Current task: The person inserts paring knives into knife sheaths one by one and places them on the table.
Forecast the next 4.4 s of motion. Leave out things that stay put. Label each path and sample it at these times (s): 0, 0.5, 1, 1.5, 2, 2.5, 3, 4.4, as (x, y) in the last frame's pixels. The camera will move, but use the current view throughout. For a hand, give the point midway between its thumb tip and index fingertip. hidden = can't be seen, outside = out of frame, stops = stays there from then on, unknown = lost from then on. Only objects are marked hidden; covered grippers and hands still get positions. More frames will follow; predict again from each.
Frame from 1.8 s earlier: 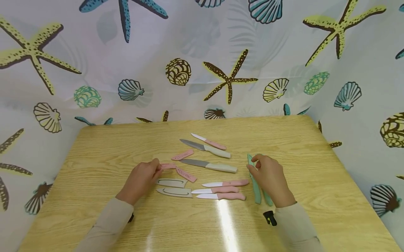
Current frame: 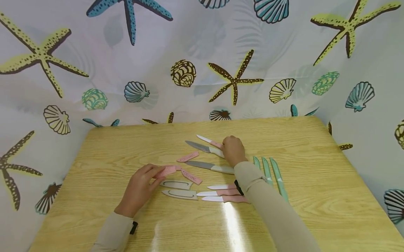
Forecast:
pink paring knife: (213, 143) (215, 142) (218, 136) (222, 142) (223, 166) (221, 177) (220, 179) (213, 184)
pink knife sheath: (166, 170) (167, 169) (167, 169) (169, 169) (174, 169) (178, 171) (180, 173) (195, 181)
left hand: (169, 172) (170, 170) (170, 169) (173, 170) (177, 169) (181, 171) (183, 172) (194, 179)
right hand: (222, 145) (225, 144) (226, 141) (233, 148) (235, 169) (232, 178) (232, 178) (222, 185)

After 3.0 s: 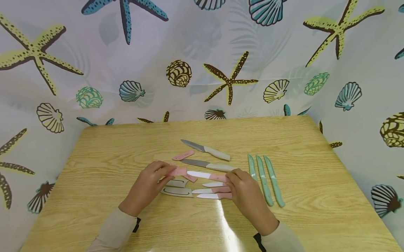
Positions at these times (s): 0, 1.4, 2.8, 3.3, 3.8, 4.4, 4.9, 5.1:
pink paring knife: (214, 177) (207, 183) (275, 163) (283, 173) stops
pink knife sheath: (175, 172) (189, 180) (264, 149) (276, 161) stops
left hand: (177, 171) (189, 178) (168, 163) (169, 164) stops
right hand: (226, 176) (216, 184) (277, 171) (289, 182) (288, 186) (283, 175) (273, 175) (271, 177)

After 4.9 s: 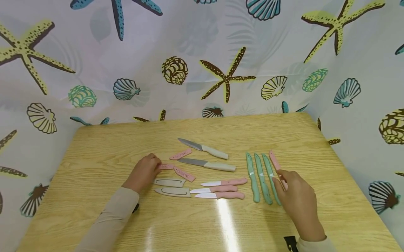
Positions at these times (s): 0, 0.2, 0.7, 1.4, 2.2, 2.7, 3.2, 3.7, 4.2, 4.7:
pink paring knife: (213, 189) (213, 189) (213, 189) (213, 189) (213, 190) (214, 190) (223, 181) (224, 181) (221, 185) (215, 188)
pink knife sheath: (164, 167) (164, 167) (163, 167) (164, 169) (181, 176) (182, 177) (180, 174) (181, 175) (180, 178) (185, 181)
left hand: (165, 166) (164, 166) (163, 165) (163, 168) (179, 174) (180, 175) (178, 172) (179, 173) (179, 175) (185, 178)
right hand: (272, 174) (270, 175) (258, 178) (222, 185) (219, 188) (218, 189) (225, 180) (227, 180) (224, 183) (218, 186)

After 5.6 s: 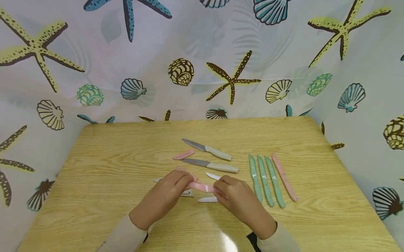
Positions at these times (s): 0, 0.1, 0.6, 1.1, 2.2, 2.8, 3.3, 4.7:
pink paring knife: (212, 189) (213, 189) (242, 178) (291, 174) stops
pink knife sheath: (196, 185) (197, 186) (228, 168) (281, 159) (285, 161) stops
pink knife sheath: (184, 155) (184, 155) (184, 155) (184, 155) (184, 155) (186, 154) (186, 152) (187, 173)
left hand: (195, 181) (195, 181) (187, 156) (185, 152) (184, 153) (185, 156) (184, 154) (180, 173)
right hand: (215, 188) (215, 188) (245, 178) (288, 175) (294, 167) (271, 175) (259, 184) (230, 180)

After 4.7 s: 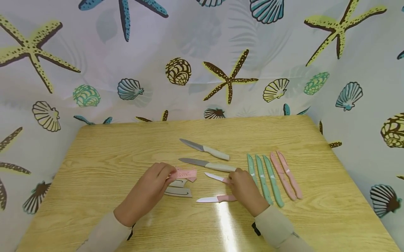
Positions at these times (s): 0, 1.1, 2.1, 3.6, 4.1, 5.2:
pink paring knife: (227, 181) (225, 179) (223, 182) (220, 184) (277, 171) (297, 174)
pink knife sheath: (184, 174) (187, 174) (186, 178) (201, 179) (263, 158) (290, 161)
left hand: (178, 173) (181, 174) (180, 177) (191, 174) (185, 170) (183, 168)
right hand: (228, 180) (227, 178) (226, 183) (224, 183) (275, 173) (296, 180)

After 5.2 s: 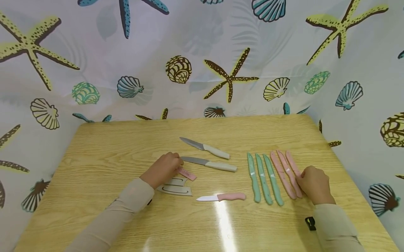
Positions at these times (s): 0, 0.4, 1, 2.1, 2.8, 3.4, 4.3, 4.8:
pink paring knife: (222, 197) (222, 197) (222, 197) (222, 197) (222, 197) (222, 187) stops
right hand: (296, 178) (293, 169) (264, 180) (230, 192) (223, 196) (228, 188) stops

